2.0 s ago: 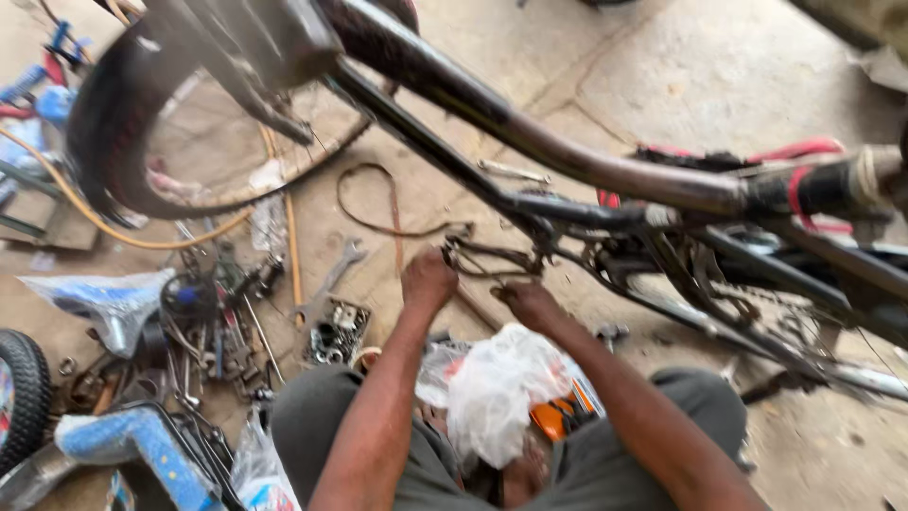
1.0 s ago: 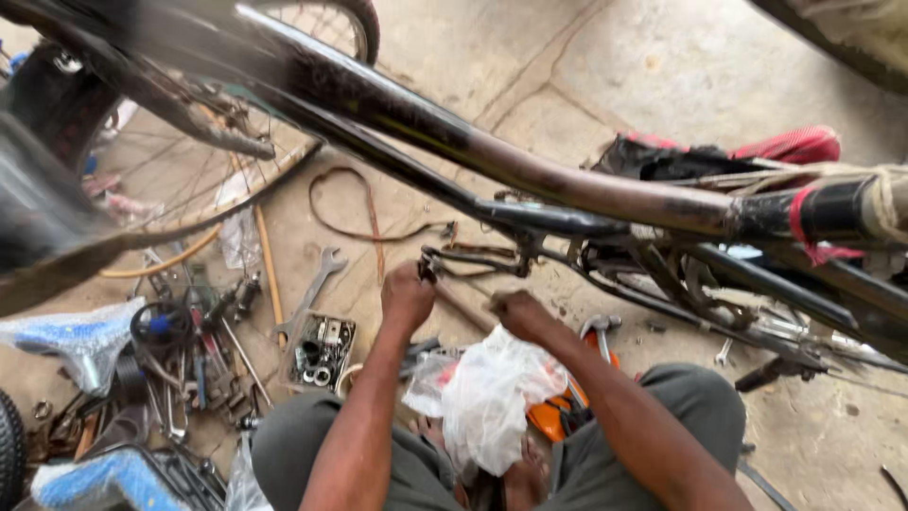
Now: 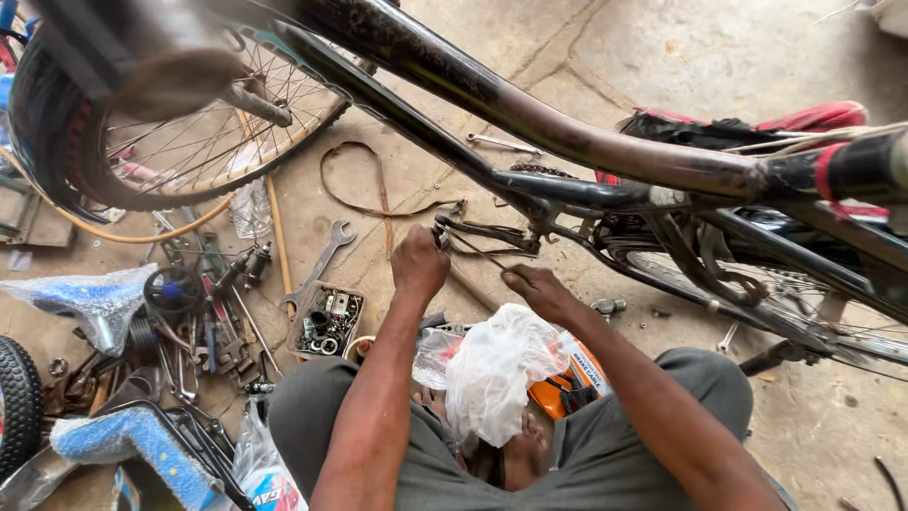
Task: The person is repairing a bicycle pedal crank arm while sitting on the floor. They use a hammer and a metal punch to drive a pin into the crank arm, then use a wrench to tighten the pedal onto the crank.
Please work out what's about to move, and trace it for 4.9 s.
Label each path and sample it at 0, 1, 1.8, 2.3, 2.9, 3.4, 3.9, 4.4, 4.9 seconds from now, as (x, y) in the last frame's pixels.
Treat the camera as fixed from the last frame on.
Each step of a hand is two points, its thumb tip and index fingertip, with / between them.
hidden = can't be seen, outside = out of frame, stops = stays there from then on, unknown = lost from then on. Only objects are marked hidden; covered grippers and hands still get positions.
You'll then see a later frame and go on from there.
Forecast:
flat steel pedal wrench: (480, 253) (470, 254) (492, 247) (506, 275) (510, 348) (490, 263) (489, 253) (492, 242) (479, 238)
crank arm with yellow pedal spindle: (488, 233) (487, 240) (500, 221) (502, 224) (532, 249) (489, 224) stops
black bicycle: (560, 189) (562, 193) (568, 169) (575, 175) stops
left hand: (437, 241)/(430, 244) (440, 250)/(437, 246) (446, 233)/(445, 231) (478, 247)/(484, 245) (527, 268)/(526, 256) (438, 239)/(434, 240) (448, 226)/(445, 226) stops
right hand: (495, 273)/(494, 275) (465, 254)/(495, 266) (496, 271)/(514, 284) (516, 310)/(529, 310) (533, 365)/(534, 356) (519, 302)/(520, 289) (521, 292)/(532, 280) (544, 274)/(533, 268) (531, 269)/(525, 267)

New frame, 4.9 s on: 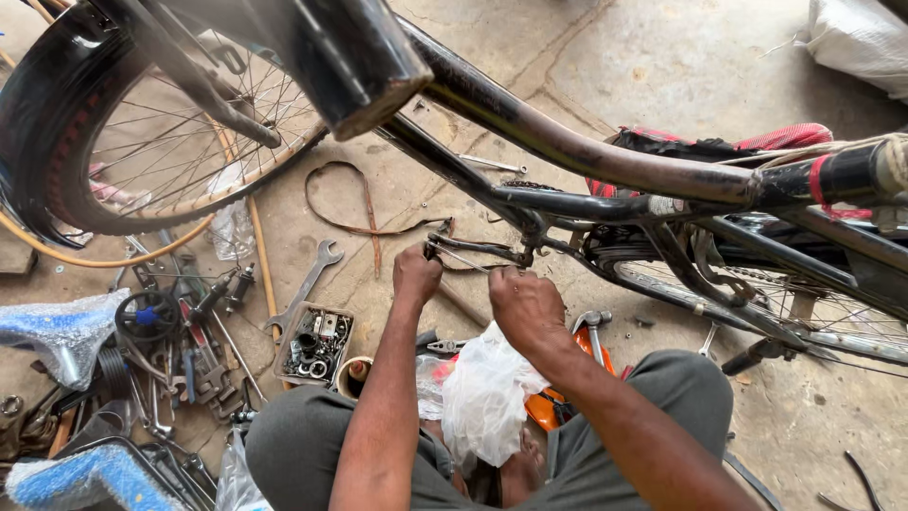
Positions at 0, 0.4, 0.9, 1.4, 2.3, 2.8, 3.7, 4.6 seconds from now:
flat steel pedal wrench: (465, 263) (471, 263) (470, 273) (465, 263) (476, 275) (488, 291) (467, 273) (467, 271)
left hand: (431, 256)/(432, 256) (427, 262)/(427, 262) (426, 264)/(424, 263) (425, 254)/(421, 256) (428, 255)/(425, 240) (431, 252)/(434, 229) (426, 263)/(427, 261) (431, 250)/(427, 256)
right hand: (518, 291)/(512, 289) (518, 289)/(512, 279) (521, 308)/(510, 295) (512, 290)/(504, 281) (531, 300)/(524, 295) (492, 323)/(513, 329) (491, 276)/(491, 299) (482, 286)/(499, 292)

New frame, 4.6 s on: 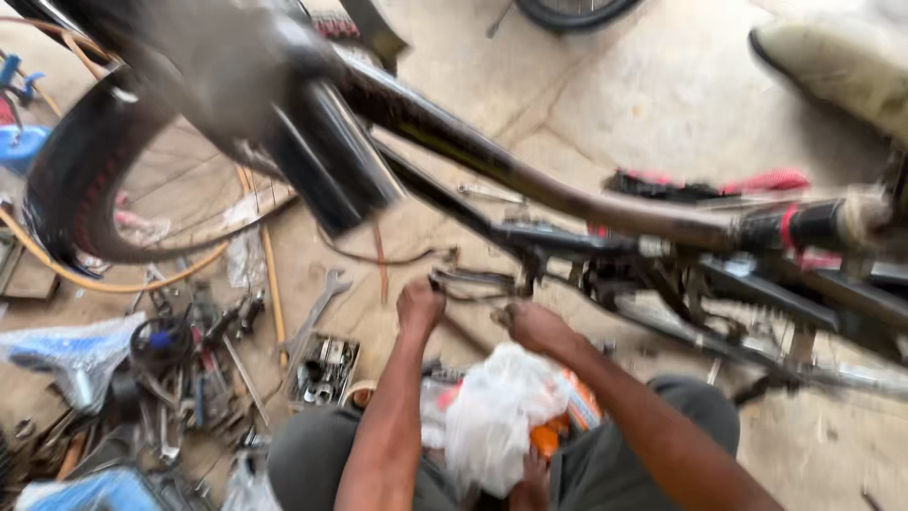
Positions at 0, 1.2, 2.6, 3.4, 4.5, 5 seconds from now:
flat steel pedal wrench: (475, 299) (478, 291) (479, 290) (473, 284) (473, 276) (489, 287)
crank arm with yellow pedal spindle: (475, 278) (491, 272) (492, 281) (481, 270) (492, 266) (495, 266)
black bicycle: (560, 241) (567, 232) (560, 245) (563, 229) (568, 225) (576, 226)
left hand: (439, 278)/(436, 283) (442, 280)/(444, 281) (434, 299)/(438, 297) (434, 283)/(434, 283) (437, 272)/(436, 270) (443, 273)/(441, 275)
right hand: (490, 314)/(506, 320) (483, 308)/(498, 309) (480, 307)/(500, 314) (473, 295)/(488, 291) (464, 288)/(479, 293) (484, 305)/(504, 322)

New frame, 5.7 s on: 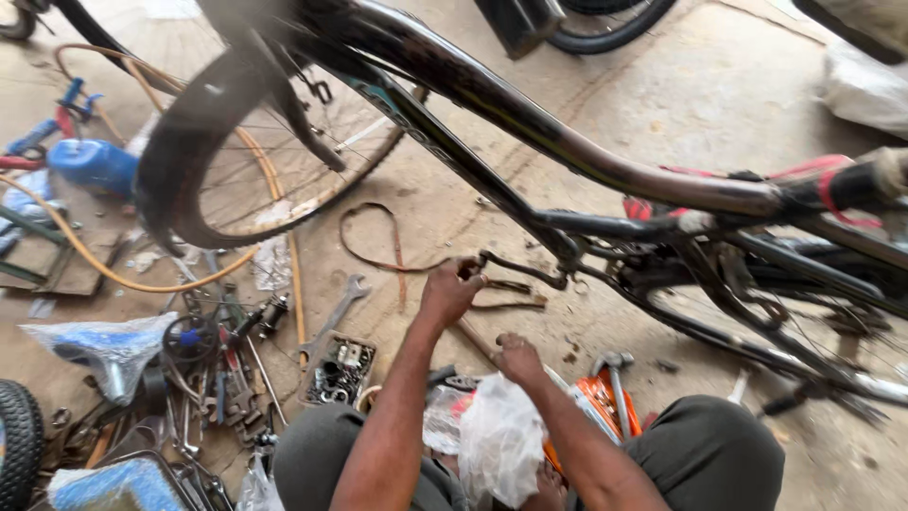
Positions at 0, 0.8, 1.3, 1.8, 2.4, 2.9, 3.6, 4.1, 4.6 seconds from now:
flat steel pedal wrench: (526, 328) (543, 381) stops
wooden-handled hammer: (475, 342) (447, 349) (468, 332) (493, 311) (496, 309) (500, 308) (486, 314) (508, 306) (508, 310)
steel claw hammer: (620, 400) (620, 400) (619, 387) (609, 382) (669, 389) (673, 357) (426, 362) (649, 364) (811, 460)
left hand: (482, 276)/(471, 264) (416, 292)/(426, 300) (414, 262)/(430, 265) (448, 234)/(464, 238) (458, 237)/(473, 239) (464, 230)/(478, 234) (456, 241)/(472, 242) (475, 227)/(487, 232) (475, 233)/(486, 237)
right hand: (484, 348)/(490, 331) (458, 393)/(464, 392) (609, 398)/(633, 386) (586, 387)/(590, 389) (609, 399)/(601, 368) (654, 372)/(642, 365) (465, 367)/(464, 371) (617, 362)/(610, 350) (881, 498)/(867, 480)

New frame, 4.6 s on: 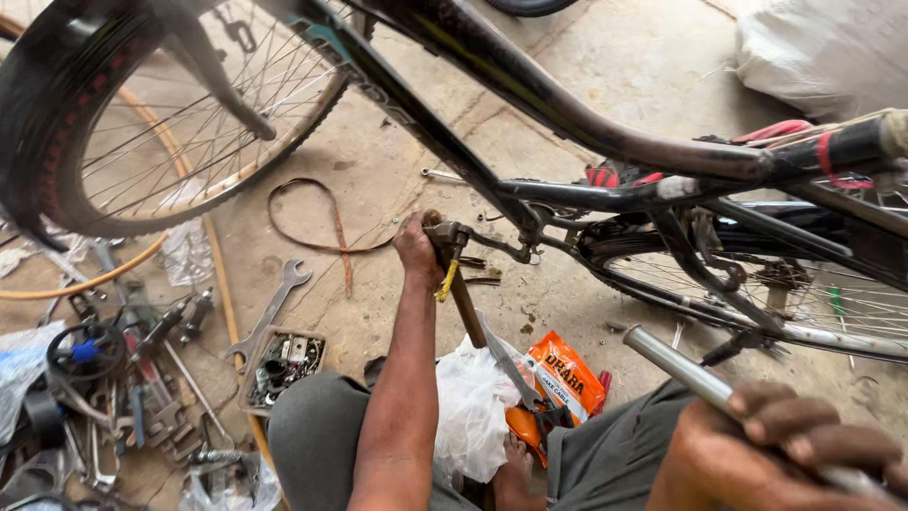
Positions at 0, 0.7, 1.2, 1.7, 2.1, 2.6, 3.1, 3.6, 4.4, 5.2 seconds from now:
flat steel pedal wrench: (508, 366) (508, 366) (508, 366) (508, 366) (508, 366) (508, 366) (508, 366) (508, 366) (508, 366) (506, 342)
wooden-handled hammer: (458, 288) (461, 287) (456, 302) (535, 343) (502, 320) (507, 318) (499, 318) (499, 314) (480, 314) (437, 317)
steel claw hammer: (738, 405) (739, 418) (561, 325) (695, 377) (756, 424) (692, 420) (644, 401) (648, 400) (623, 392) (615, 343)
crank arm with yellow pedal spindle: (492, 244) (492, 244) (492, 244) (492, 244) (492, 244) (492, 244) (492, 244) (492, 244) (492, 244) (587, 273)
left hand: (419, 210)/(430, 213) (419, 208)/(436, 218) (425, 205)/(441, 223) (519, 263)/(526, 281) (467, 253)/(476, 253) (470, 248)/(479, 252) (448, 251)/(461, 250) (453, 251)/(459, 249) (415, 251)/(427, 256) (620, 340)/(607, 351)
right hand: (807, 436)/(795, 422) (745, 455)/(700, 401) (546, 325)/(537, 338) (657, 397)/(654, 378) (744, 436)/(729, 402) (701, 414)/(664, 417) (626, 388)/(602, 388) (628, 379)/(611, 382) (599, 380)/(605, 387) (500, 374)/(512, 364)

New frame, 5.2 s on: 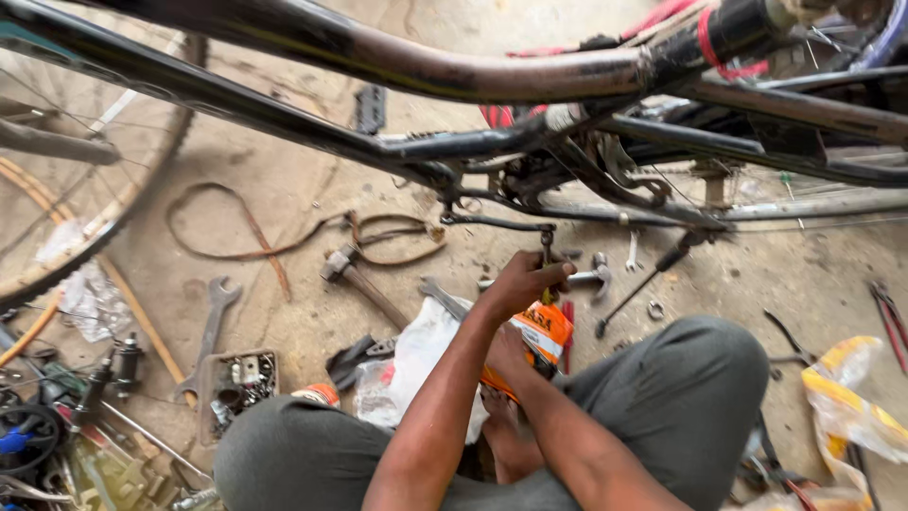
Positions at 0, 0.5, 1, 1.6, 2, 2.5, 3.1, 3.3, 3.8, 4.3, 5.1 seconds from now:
flat steel pedal wrench: (451, 305) (478, 319) (466, 294) (420, 273) (422, 262) (380, 247) (390, 254) (391, 254) (370, 253) (378, 252) (389, 260)
crank arm with yellow pedal spindle: (498, 223) (467, 230) (417, 230) (396, 227) (395, 225) (388, 227) (386, 227) (384, 228) (381, 228) (378, 226) (384, 230)
black bicycle: (465, 145) (465, 145) (465, 145) (465, 145) (465, 145) (455, 143) (454, 142) (454, 143) (445, 166) (448, 162) (464, 182)
left hand: (568, 269)/(560, 282) (484, 260)/(482, 261) (404, 259)/(400, 263) (360, 260)/(360, 251) (362, 250)/(358, 241) (358, 243)/(350, 240) (345, 243)/(342, 241) (345, 247)/(344, 249) (337, 253)/(337, 251) (341, 252)/(334, 249) (347, 269)/(344, 268)
right hand: (462, 332)/(473, 317) (481, 337)/(482, 330) (477, 318)/(492, 304) (457, 294)/(464, 281) (467, 279)/(461, 274) (437, 259)/(423, 252) (440, 258)/(434, 259) (441, 268)/(430, 263) (429, 281)/(422, 271) (425, 276)/(424, 269) (440, 285)/(440, 278)

